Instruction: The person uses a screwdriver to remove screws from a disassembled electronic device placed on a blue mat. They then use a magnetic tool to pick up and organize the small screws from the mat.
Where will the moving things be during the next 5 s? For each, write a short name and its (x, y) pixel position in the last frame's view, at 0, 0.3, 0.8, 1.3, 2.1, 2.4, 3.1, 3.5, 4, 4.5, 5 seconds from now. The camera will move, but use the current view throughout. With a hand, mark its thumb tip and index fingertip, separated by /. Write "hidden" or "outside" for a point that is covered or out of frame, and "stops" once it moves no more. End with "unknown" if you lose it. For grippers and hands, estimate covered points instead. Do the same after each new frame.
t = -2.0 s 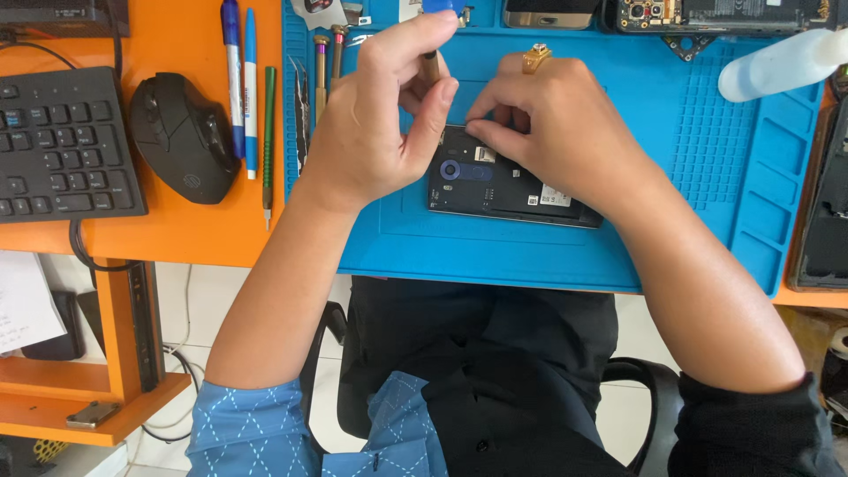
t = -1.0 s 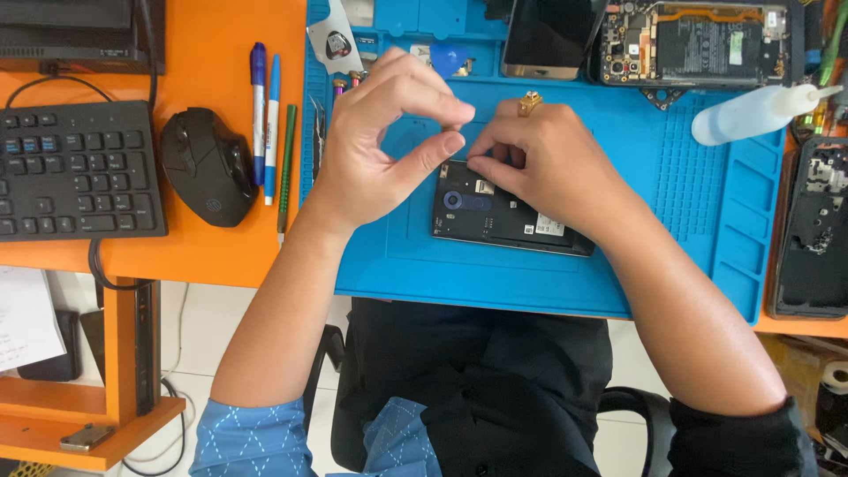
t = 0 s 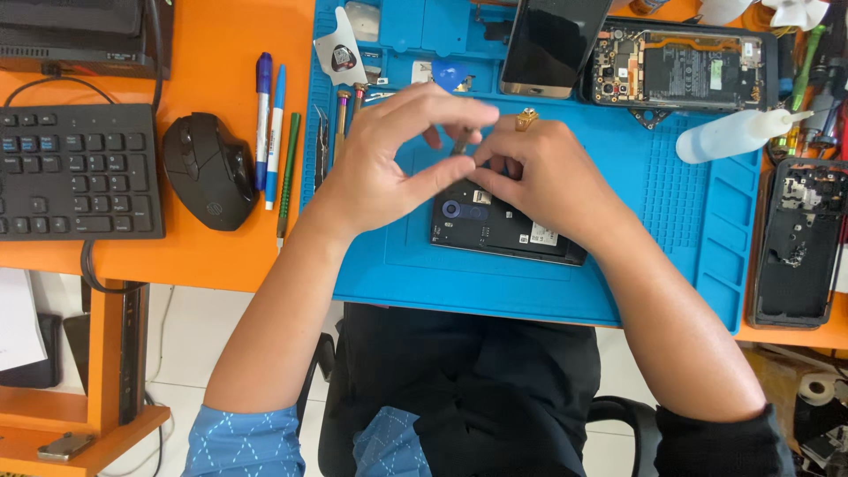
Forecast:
gold precision screwdriver: (462, 140) (401, 84) (395, 91) (411, 92) (419, 95) (420, 96) (424, 101) (434, 117) (461, 154) (465, 167) (469, 180)
left hand: (480, 160)/(493, 121) (404, 75)/(388, 43) (396, 69)/(382, 58) (396, 73)/(374, 39) (416, 84)/(387, 47) (418, 85)/(391, 55) (423, 95)/(395, 66) (431, 106)/(414, 75) (470, 155)/(475, 124) (491, 171)/(507, 159) (486, 189)/(488, 177)
right hand: (467, 175)/(487, 174) (474, 162)/(478, 166) (478, 153)/(479, 154) (462, 158)/(464, 130) (462, 151)/(471, 155) (461, 151)/(472, 153) (466, 156)/(478, 154) (472, 146)/(477, 142) (482, 137)/(478, 136) (488, 140)/(475, 142) (476, 141)/(480, 148)

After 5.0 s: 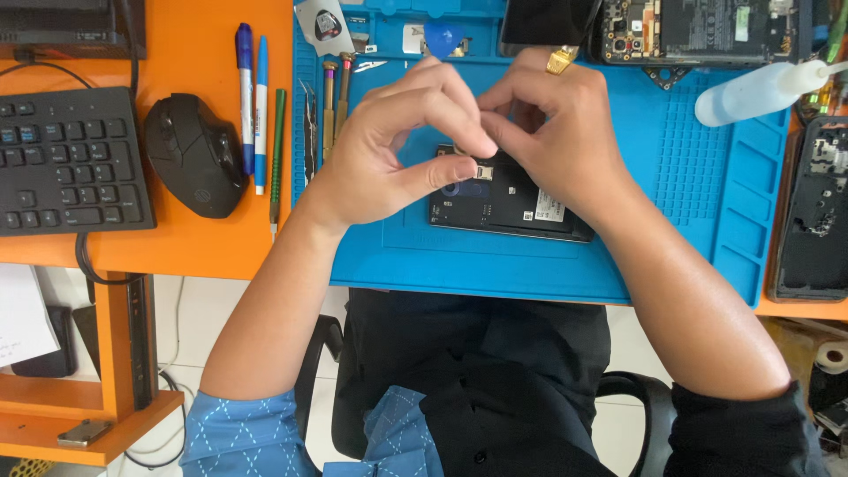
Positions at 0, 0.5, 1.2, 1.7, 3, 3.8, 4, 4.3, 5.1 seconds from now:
gold precision screwdriver: (463, 156) (468, 172) (404, 86) (407, 81) (426, 99) (445, 133) (447, 139) hidden hidden
left hand: (482, 165)/(484, 153) (488, 190)/(492, 177) (385, 64)/(357, 32) (386, 63)/(357, 36) (411, 85)/(388, 59) (455, 112)/(449, 90) (457, 118)/(454, 97) (459, 121)/(457, 99) (472, 126)/(487, 115)
right hand: (474, 113)/(478, 120) (481, 127)/(480, 132) (458, 125)/(471, 126) (454, 129)/(473, 132) (452, 142)/(469, 113) (464, 149)/(466, 150) (464, 147)/(464, 148) (463, 146)/(467, 148) (463, 149)/(459, 145)

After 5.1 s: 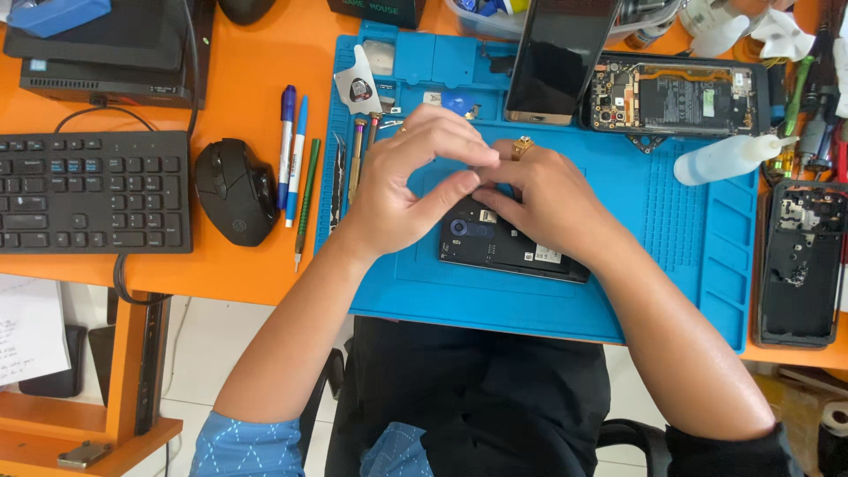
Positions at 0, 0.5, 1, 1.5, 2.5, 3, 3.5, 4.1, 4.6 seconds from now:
gold precision screwdriver: hidden hidden hidden (462, 136) (422, 114) (441, 129) (456, 144) (420, 241) (435, 241)
left hand: (483, 173)/(495, 165) (485, 180)/(495, 173) (486, 179)/(499, 172) (473, 157)/(471, 95) (430, 114)/(398, 71) (444, 126)/(419, 80) (464, 150)/(453, 111) (430, 249)/(417, 224) (442, 251)/(428, 232)
right hand: (472, 193)/(468, 190) (472, 193)/(478, 190) (475, 189)/(495, 196) (475, 195)/(467, 189) (468, 182)/(470, 168) (467, 180)/(474, 177) (465, 182)/(473, 172) (467, 203)/(463, 179) (465, 203)/(463, 179)

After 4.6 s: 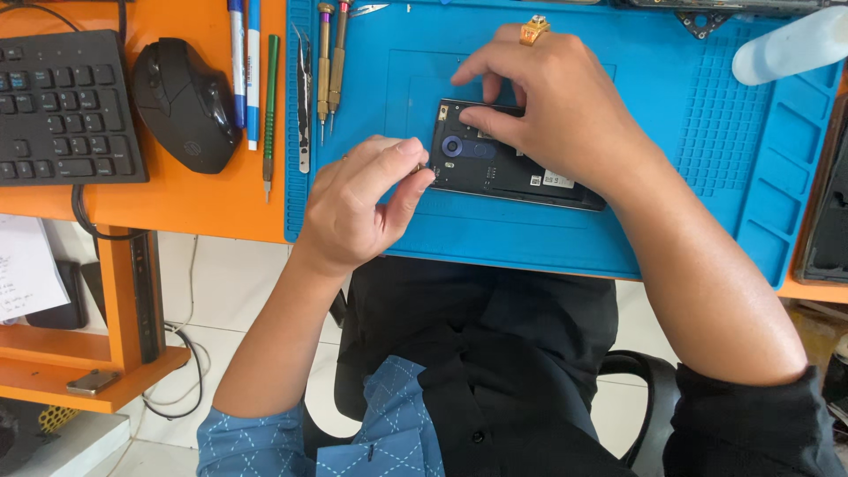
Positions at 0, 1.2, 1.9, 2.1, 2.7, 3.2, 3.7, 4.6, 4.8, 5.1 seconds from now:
gold precision screwdriver: (421, 164) hidden (434, 163) (401, 54) (415, 15) (415, 22) (414, 26) (484, 114) (486, 122) (498, 139)
left hand: (432, 177)/(411, 153) (432, 172)/(450, 157) (443, 169)/(441, 136) (421, 71)/(378, 2) (426, 21)/outside (435, 43)/outside (437, 49)/outside (498, 138)/(492, 78) (501, 146)/(499, 91) (507, 150)/(523, 109)
right hand: (463, 117)/(459, 86) (466, 115)/(467, 62) (489, 71)/(469, 56) (492, 50)/(485, 45) (474, 82)/(473, 60) (471, 89)/(475, 85) (471, 87)/(474, 84) (516, 107)/(494, 108) (508, 107)/(502, 111) (521, 105)/(494, 110)

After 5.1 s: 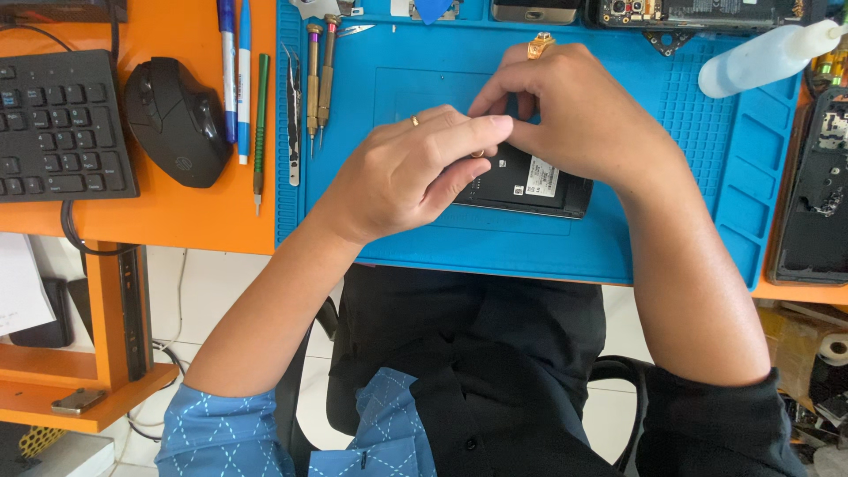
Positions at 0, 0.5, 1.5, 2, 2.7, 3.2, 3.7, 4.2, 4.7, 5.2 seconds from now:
gold precision screwdriver: (480, 152) hidden hidden hidden outside (409, 17) (403, 23) (409, 25) (422, 42) (426, 46)
left hand: (489, 163)/(501, 125) (505, 174)/(518, 146) (521, 190)/(535, 162) (512, 177)/(531, 157) (425, 15)/outside (438, 32)/outside (438, 35)/outside (443, 43)/outside (449, 56)/outside (452, 59)/outside
right hand: (502, 120)/(476, 125) (500, 133)/(481, 129) (505, 123)/(476, 132) (481, 128)/(473, 130) (523, 88)/(491, 75) (479, 95)/(466, 71) (460, 105)/(459, 95) (457, 106)/(463, 100) (464, 97)/(477, 92) (464, 95)/(475, 87)

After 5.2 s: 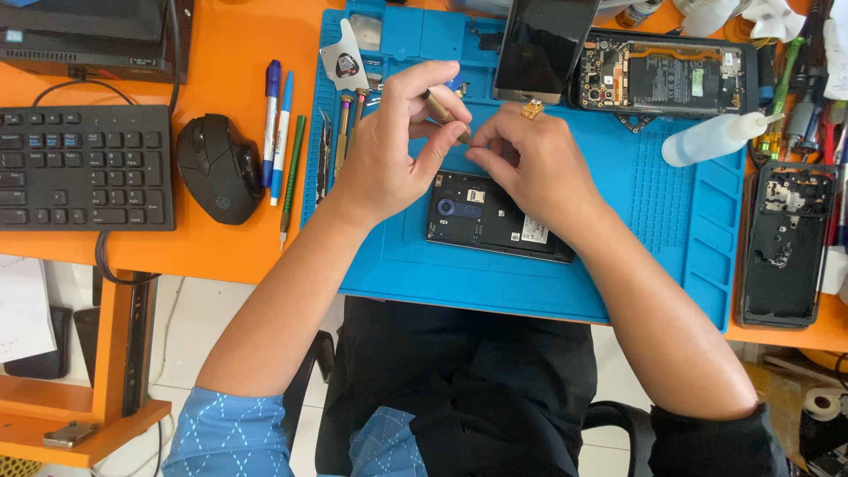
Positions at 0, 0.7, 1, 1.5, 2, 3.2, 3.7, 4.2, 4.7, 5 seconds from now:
left hand: (464, 127)/(452, 71) (459, 121)/(443, 71) (457, 124)/(450, 70) (458, 124)/(452, 71) (459, 126)/(449, 76) (515, 220)/(546, 210) (516, 231)/(549, 242) (521, 241)/(545, 244) (488, 229)/(539, 239) (497, 230)/(542, 240)
right hand: (470, 154)/(479, 148) (465, 155)/(482, 149) (468, 156)/(483, 149) (466, 157)/(480, 150) (465, 167)/(475, 139) (493, 164)/(484, 167) (500, 165)/(482, 170) (494, 168)/(478, 172) (485, 165)/(477, 170) (487, 167)/(478, 170)

